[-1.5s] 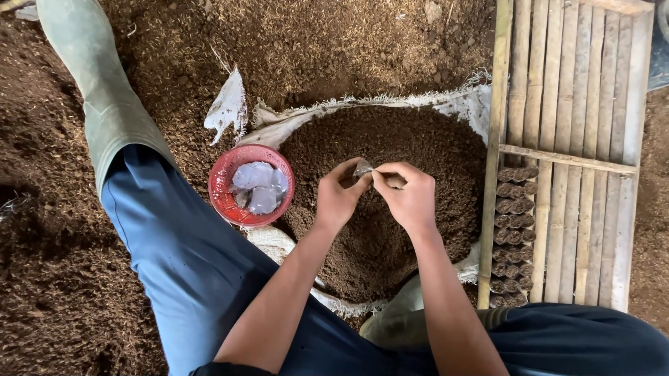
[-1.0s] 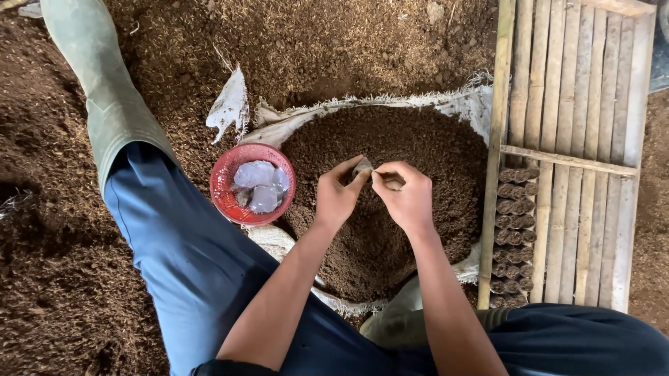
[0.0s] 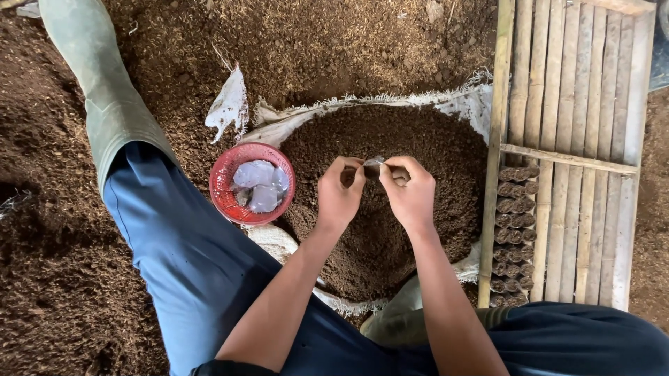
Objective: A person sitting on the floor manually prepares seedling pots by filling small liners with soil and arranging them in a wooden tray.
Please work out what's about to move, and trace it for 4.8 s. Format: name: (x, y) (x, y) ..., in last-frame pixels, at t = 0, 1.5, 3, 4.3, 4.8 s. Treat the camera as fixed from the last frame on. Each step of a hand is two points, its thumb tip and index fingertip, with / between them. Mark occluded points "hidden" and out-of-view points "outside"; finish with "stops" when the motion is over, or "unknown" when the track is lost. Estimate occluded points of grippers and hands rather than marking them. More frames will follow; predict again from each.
small clear plastic seedling liner: (373, 164) (371, 173) (357, 178) stops
left hand: (359, 169)/(362, 168) (372, 182)/(364, 162) (355, 185)/(350, 167) (361, 187)/(357, 168) (361, 185)/(359, 165)
right hand: (384, 169)/(385, 166) (380, 174)/(384, 164) (384, 180)/(383, 185) (374, 178)/(374, 170) (362, 165)/(366, 169)

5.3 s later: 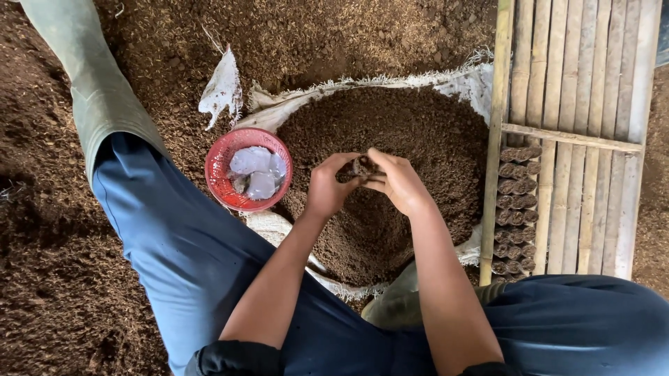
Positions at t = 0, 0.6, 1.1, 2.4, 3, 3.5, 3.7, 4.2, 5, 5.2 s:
small clear plastic seedling liner: (359, 168) (355, 168) (361, 163) (358, 158) stops
left hand: (362, 175)/(357, 154) (361, 172)/(357, 153) (355, 160)/(356, 155) (343, 157)/(346, 157) (345, 151)/(346, 149) (348, 154)/(348, 152) (346, 155)/(344, 151) (348, 152)/(349, 150) (350, 154)/(351, 153) (344, 151)/(344, 148)
right hand: (364, 147)/(367, 153) (356, 156)/(363, 158) (356, 163)/(362, 154) (353, 158)/(363, 150) (349, 159)/(358, 148) (356, 154)/(358, 148) (353, 155)/(355, 147) (355, 158)/(356, 149) (359, 156)/(355, 150) (364, 148)/(354, 141)

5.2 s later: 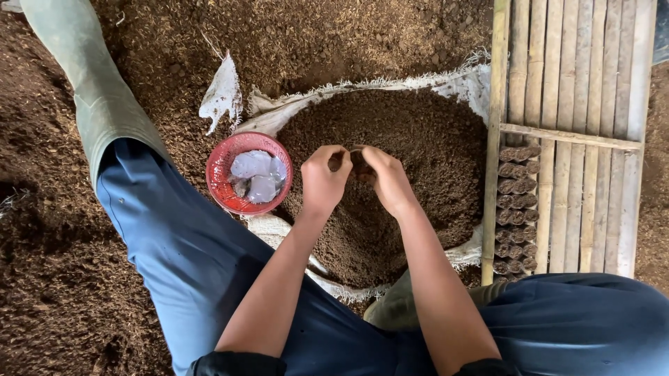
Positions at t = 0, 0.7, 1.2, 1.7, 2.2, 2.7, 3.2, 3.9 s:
left hand: (343, 154)/(344, 151) (344, 156)/(345, 152) (363, 168)/(356, 146) (362, 169)/(357, 147) (362, 170)/(358, 150) (357, 167)/(356, 145) stops
right hand: (363, 150)/(353, 144) (355, 153)/(353, 147) (357, 146)/(353, 146) (350, 155)/(359, 154) (353, 154)/(359, 152) (346, 161)/(356, 152) (354, 153)/(355, 149) (349, 157)/(359, 152)

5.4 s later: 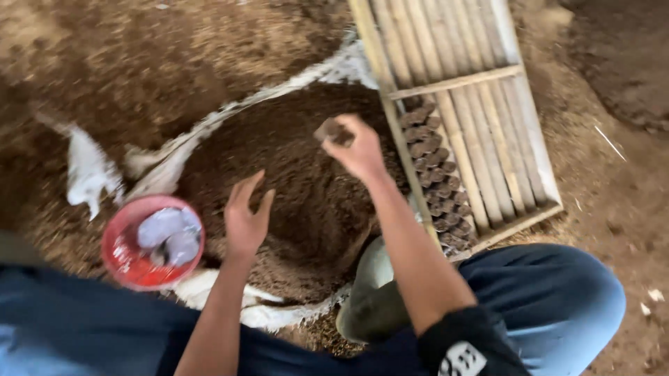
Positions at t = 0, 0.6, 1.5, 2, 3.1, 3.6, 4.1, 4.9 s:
small clear plastic seedling liner: (330, 133) (491, 130) (459, 217) stops
left hand: (271, 190)/(262, 169) (278, 184)/(280, 171) (383, 168)/(390, 166) stops
right hand: (325, 145)/(335, 124) (481, 137)/(496, 125) (450, 224)/(465, 211) (451, 223)/(463, 207) (455, 226)/(464, 211) (459, 229)/(467, 210) (463, 230)/(466, 210) (458, 226)/(465, 207)

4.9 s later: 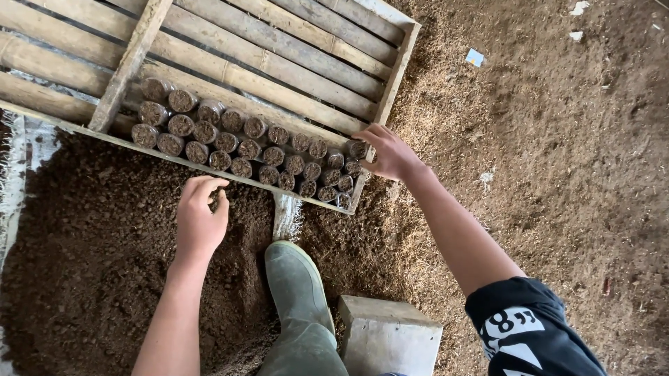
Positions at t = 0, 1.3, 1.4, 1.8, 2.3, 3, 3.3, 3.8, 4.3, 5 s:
small clear plastic seedling liner: hidden hidden hidden hidden outside (117, 353) (113, 352) (140, 324) (113, 343) (133, 334)
left hand: (221, 192)/(226, 185) (111, 322)/(109, 310) (122, 341)/(119, 331) (191, 337)/(167, 332) (131, 370)/(126, 363) (124, 366)/(114, 362) (106, 346)/(108, 345) (128, 328)/(131, 321) (102, 341)/(104, 333) (131, 361)/(134, 340)
right hand: (362, 160)/(352, 134) (62, 105)/(55, 92) (25, 206)/(17, 203) (194, 272)/(202, 255) (162, 335)/(167, 319) (124, 353)/(125, 341) (118, 367)/(128, 345) (135, 327)/(144, 309) (121, 373)/(119, 350) (136, 345)/(147, 316)

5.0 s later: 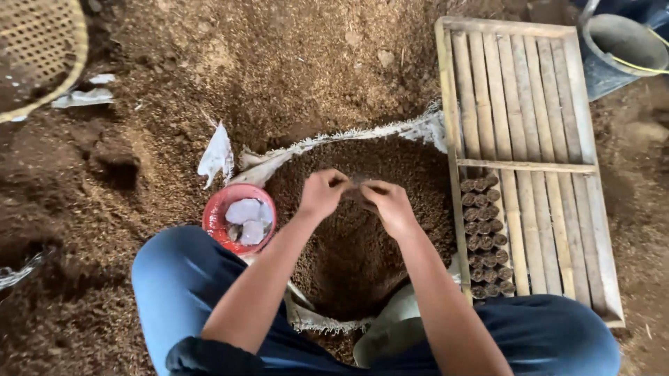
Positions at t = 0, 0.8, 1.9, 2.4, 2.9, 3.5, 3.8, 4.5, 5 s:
small clear plastic seedling liner: (356, 182) (335, 222) (354, 176) (352, 177) (352, 176) (353, 177) (354, 177) (358, 168) (351, 175)
left hand: (346, 186)/(349, 183) (325, 222)/(330, 226) (343, 174)/(343, 174) (345, 172)/(346, 174) (344, 170)/(347, 173) (344, 170)/(345, 171) stops
right hand: (359, 185)/(360, 184) (342, 241)/(368, 225) (359, 172)/(362, 171) (356, 174)/(357, 178) (355, 171)/(357, 175) (353, 173)/(354, 177) (357, 172)/(355, 177) (354, 177)/(357, 177) (353, 177)/(357, 176)

